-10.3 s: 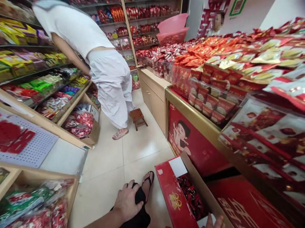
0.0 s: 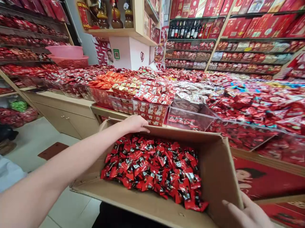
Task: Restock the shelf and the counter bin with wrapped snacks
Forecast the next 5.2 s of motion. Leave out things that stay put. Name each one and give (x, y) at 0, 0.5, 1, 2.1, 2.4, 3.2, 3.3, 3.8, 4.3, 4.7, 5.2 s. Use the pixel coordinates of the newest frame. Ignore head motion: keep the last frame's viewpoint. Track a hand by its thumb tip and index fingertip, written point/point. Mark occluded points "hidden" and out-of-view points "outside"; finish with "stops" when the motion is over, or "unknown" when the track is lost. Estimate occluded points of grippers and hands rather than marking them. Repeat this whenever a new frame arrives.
red cardboard box of wrapped candies: (155, 174) (174, 150) (174, 140) stops
red and black wrapped candy: hidden hidden hidden hidden (180, 144) (177, 135) (177, 137) (185, 97) (170, 123) (170, 123) (168, 119)
small bunch of red and black wrapped candies: hidden hidden hidden (175, 139) (172, 138) (170, 135) (170, 136) (169, 139) (167, 141) (168, 142) (167, 136)
left hand: (150, 132)/(147, 129) (173, 134)/(167, 131) (171, 133)/(180, 132) (175, 135)/(177, 134) (175, 138)/(174, 135) (175, 133)/(174, 135) (175, 133)/(175, 135) (174, 139)/(172, 140) (172, 144)/(169, 144) (171, 145)/(171, 144) (171, 138)/(171, 138)

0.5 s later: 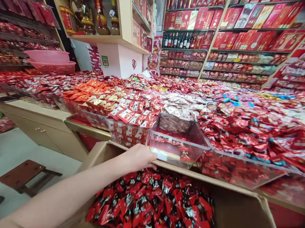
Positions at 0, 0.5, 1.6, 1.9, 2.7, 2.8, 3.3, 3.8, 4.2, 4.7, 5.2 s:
red cardboard box of wrapped candies: (155, 198) (153, 186) stops
red and black wrapped candy: hidden hidden hidden (163, 179) (159, 168) (159, 170) (167, 121) (153, 145) stops
small bunch of red and black wrapped candies: hidden hidden (158, 184) (157, 180) (153, 179) (153, 179) (153, 181) (153, 182) (153, 186) (151, 176) (151, 164)
left hand: (156, 168)/(149, 163) (151, 173)/(162, 171) (157, 174)/(161, 169) (158, 179)/(158, 170) (155, 174)/(157, 172) (156, 174)/(157, 171) (155, 182)/(154, 178) (153, 185)/(152, 180) (152, 188)/(153, 183) (151, 178)/(154, 175) (148, 165)/(149, 158)

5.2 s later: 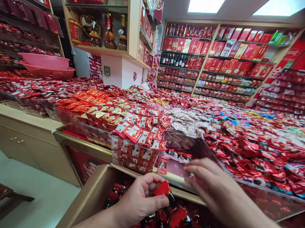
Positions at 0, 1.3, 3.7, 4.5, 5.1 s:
small bunch of red and black wrapped candies: (164, 193) hidden (173, 170) stops
red and black wrapped candy: hidden hidden hidden (174, 210) (213, 162)
handful of red and black wrapped candies: hidden hidden (165, 218) outside (158, 227)
left hand: (171, 201)/(168, 189) (154, 185)/(160, 187) outside/(170, 197) outside/(171, 210) (168, 221)/(171, 204)
right hand: (188, 180)/(182, 172) (177, 169)/(174, 166) outside/(165, 215) (180, 212)/(174, 205) (209, 170)/(207, 163)

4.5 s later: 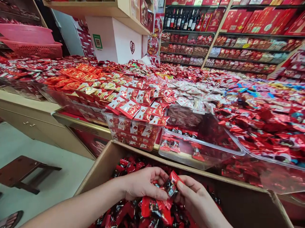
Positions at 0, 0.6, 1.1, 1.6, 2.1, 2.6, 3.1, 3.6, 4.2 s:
red and black wrapped candy: (173, 184) (229, 137) (186, 147) (183, 149) stops
handful of red and black wrapped candies: (156, 208) (155, 198) (155, 193) (154, 196) (157, 195) (158, 195) (158, 195) (153, 197) (153, 197)
left hand: (169, 203)/(170, 182) (165, 195)/(170, 178) (164, 194)/(166, 180) (165, 198)/(167, 184) (165, 198)/(166, 183) (165, 199)/(166, 183) (164, 200)/(165, 183) (165, 201)/(166, 185) (164, 198)/(165, 183)
right hand: (179, 186)/(173, 179) (219, 146)/(216, 139) (186, 144)/(186, 142) (185, 141)/(186, 139) (187, 146)/(179, 140) (195, 136)/(187, 134) (192, 152)/(190, 152) (186, 149)/(182, 143) (182, 138)/(178, 137)

